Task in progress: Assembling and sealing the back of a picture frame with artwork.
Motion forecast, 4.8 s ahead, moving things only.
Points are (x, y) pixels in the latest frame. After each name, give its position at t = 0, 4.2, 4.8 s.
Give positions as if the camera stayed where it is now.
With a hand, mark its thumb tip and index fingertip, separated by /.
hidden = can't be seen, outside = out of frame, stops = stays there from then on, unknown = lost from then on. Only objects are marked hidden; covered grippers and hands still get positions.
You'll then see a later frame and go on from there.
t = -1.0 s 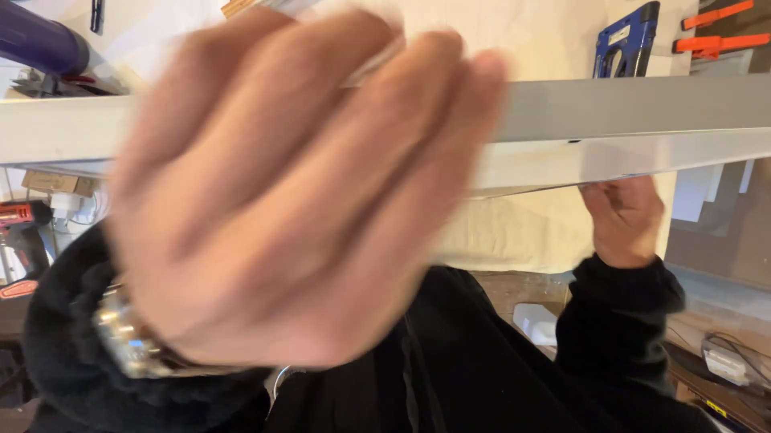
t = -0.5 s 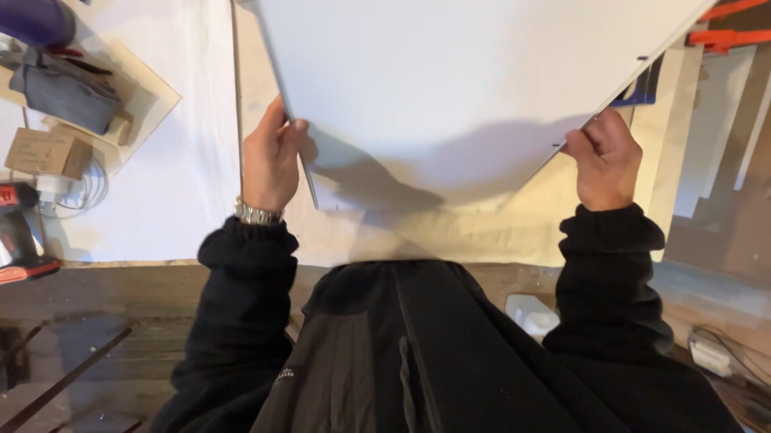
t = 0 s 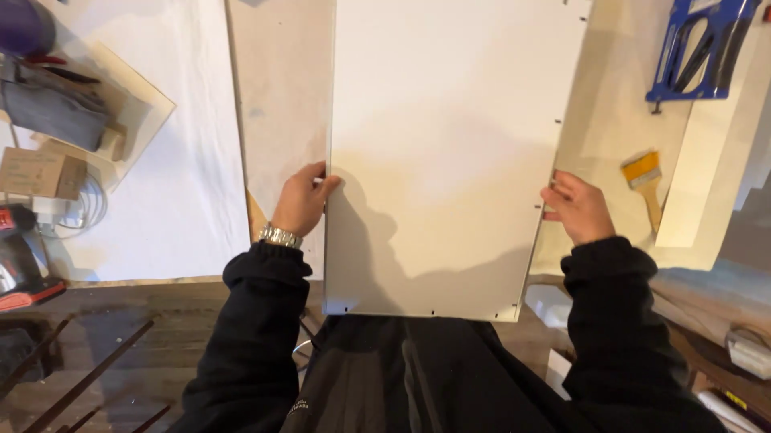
silver picture frame with black print: (443, 126) (402, 82) (402, 82)
blue staple gun: (701, 48) outside outside
left hand: (336, 178)/(333, 171) (327, 28)/(327, 31) (325, 46)/(301, 19)
right hand: (545, 191)/(548, 173) (383, 2)/(404, 6) (361, 38)/(380, 22)

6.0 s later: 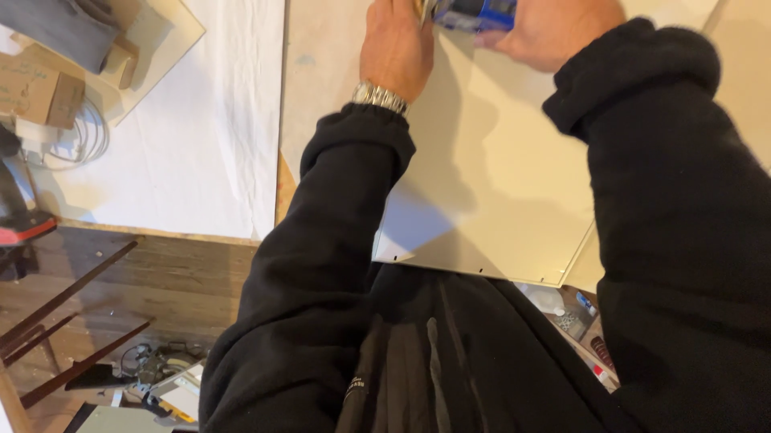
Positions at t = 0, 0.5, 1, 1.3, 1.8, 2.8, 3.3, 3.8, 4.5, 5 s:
blue staple gun: (484, 14) (472, 21) (481, 18) (477, 18) (480, 20) (480, 162) (471, 152) stops
long wooden block: (420, 10) outside (421, 2) (420, 3) (423, 13) (413, 113) (419, 115) stops
left hand: (430, 21)/outside (420, 32)/outside (430, 30)/outside (429, 30)/outside (433, 34)/outside (417, 144)/(398, 110) (426, 149)/(402, 111) stops
right hand: (481, 39)/(515, 9) (472, 47)/(498, 29) (479, 46)/(513, 33) (478, 45)/(512, 33) (483, 42)/(502, 23) (480, 181)/(503, 168) (471, 175)/(500, 163) stops

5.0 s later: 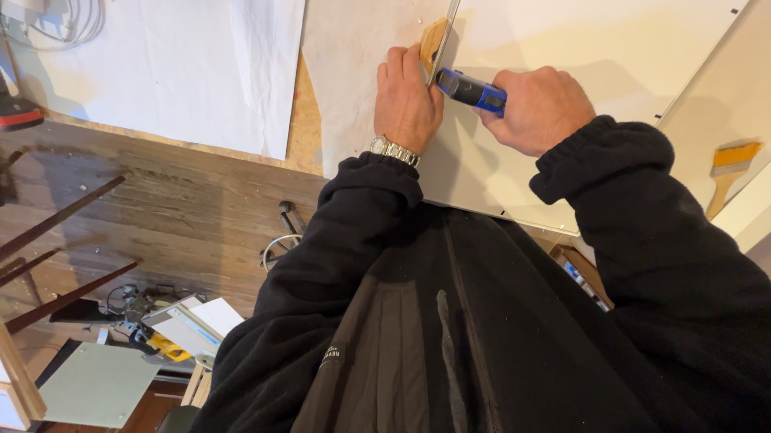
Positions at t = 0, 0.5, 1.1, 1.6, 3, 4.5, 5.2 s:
silver picture frame with black print: (578, 36) (578, 36) (578, 36) (578, 36) (578, 36) (503, 76) (511, 40)
blue staple gun: (477, 91) (479, 84) (566, 152) (520, 174) (428, 188) (714, 181) (714, 181)
long wooden block: (432, 48) (432, 32) (422, 35) (404, 101) (411, 100) (326, 50) (326, 50)
left hand: (432, 88)/(416, 44) (431, 81)/(419, 41) (439, 64)/(416, 48) (412, 154)/(398, 124) (395, 175)/(381, 138) (419, 65)/(409, 62) (432, 24)/(420, 13)
right hand: (482, 115)/(508, 110) (481, 101)/(509, 95) (559, 167)/(583, 163) (520, 185)/(539, 181) (432, 204)/(460, 193) (633, 114)/(639, 110) (647, 76)/(656, 73)

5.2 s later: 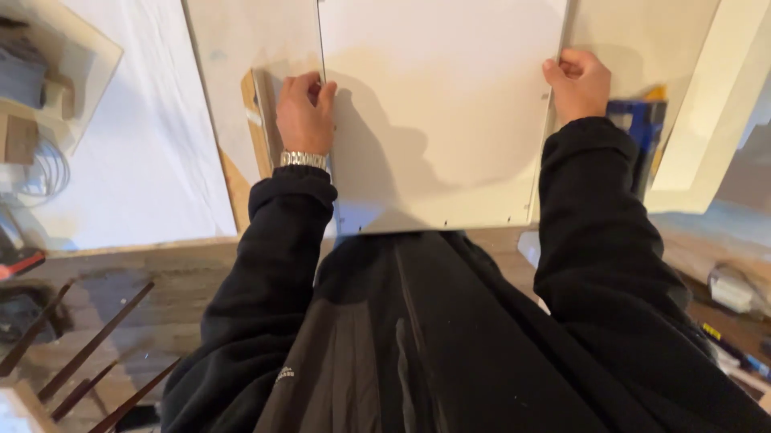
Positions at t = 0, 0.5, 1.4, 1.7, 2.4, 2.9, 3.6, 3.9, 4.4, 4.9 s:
silver picture frame with black print: (440, 72) (421, 45) (421, 45) (421, 45) (433, 45) (435, 38) (435, 38) (435, 38) (435, 38) (421, 53)
blue staple gun: (638, 138) (638, 138) (638, 138) (638, 138) (638, 138) (638, 138) (608, 151) (685, 55) (714, 41) (665, 89)
long wooden block: (260, 130) (260, 130) (260, 130) (260, 130) (260, 130) (260, 130) (201, 131) (129, 132) (139, 149) (139, 149)
left hand: (333, 87)/(320, 81) outside/(300, 4) outside outside (320, 105)/(310, 79) (320, 162)/(312, 138) (224, 170)/(205, 152) (160, 170)/(138, 154) (180, 152)/(141, 134) (323, 125)/(310, 111)
right hand: (549, 63)/(558, 57) outside/(552, 1) outside unknown

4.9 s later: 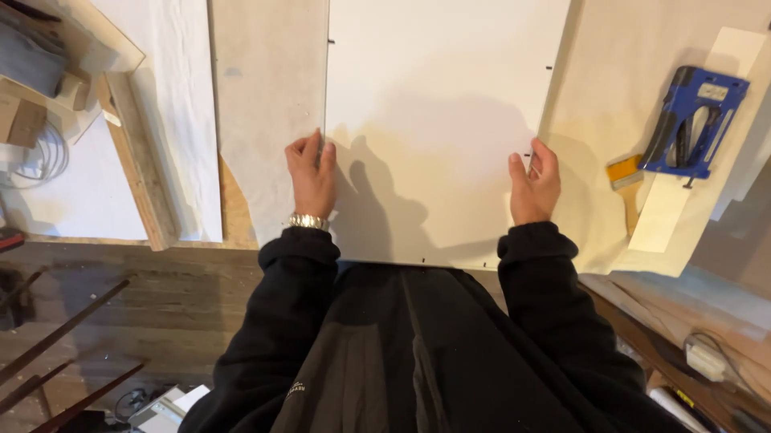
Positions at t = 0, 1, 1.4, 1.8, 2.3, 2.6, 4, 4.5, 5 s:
silver picture frame with black print: (436, 90) (526, 126) (555, 138) (529, 162) (517, 157) (512, 153) (441, 194) (441, 213) (459, 162)
left hand: (330, 144)/(318, 128) (402, 223)/(454, 201) (358, 208)/(371, 202) (392, 195)/(398, 182) (391, 195)/(393, 177) (390, 208)/(398, 185) (281, 158)/(295, 155) (257, 161)/(268, 161) (279, 140)/(302, 137)

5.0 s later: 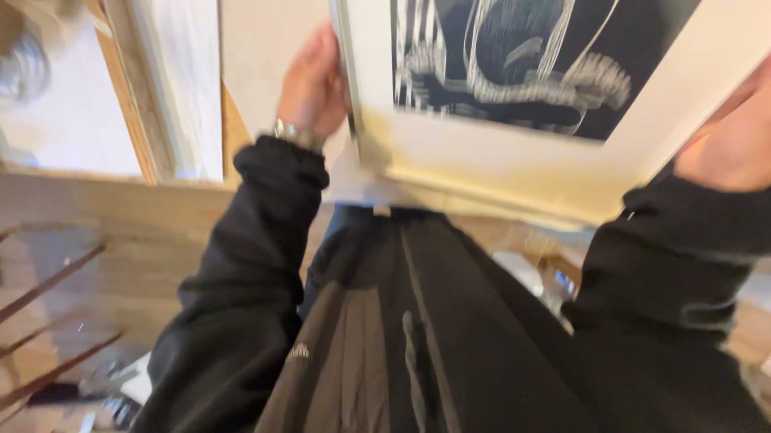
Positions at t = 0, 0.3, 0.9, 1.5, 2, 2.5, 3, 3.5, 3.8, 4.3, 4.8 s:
silver picture frame with black print: (530, 48) (533, 22) (518, 19) (516, 31) (498, 39) (481, 49) (483, 60) (461, 71) (456, 78) stops
left hand: (325, 37)/(348, 38) (347, 72)/(367, 60) (347, 82)/(367, 74) (348, 92)/(362, 90) (346, 86)/(362, 74) (336, 79)/(351, 72) (330, 83)/(349, 74) (334, 77)/(349, 71) (332, 78)/(350, 74) (332, 79)/(350, 75) (324, 74)/(355, 76)

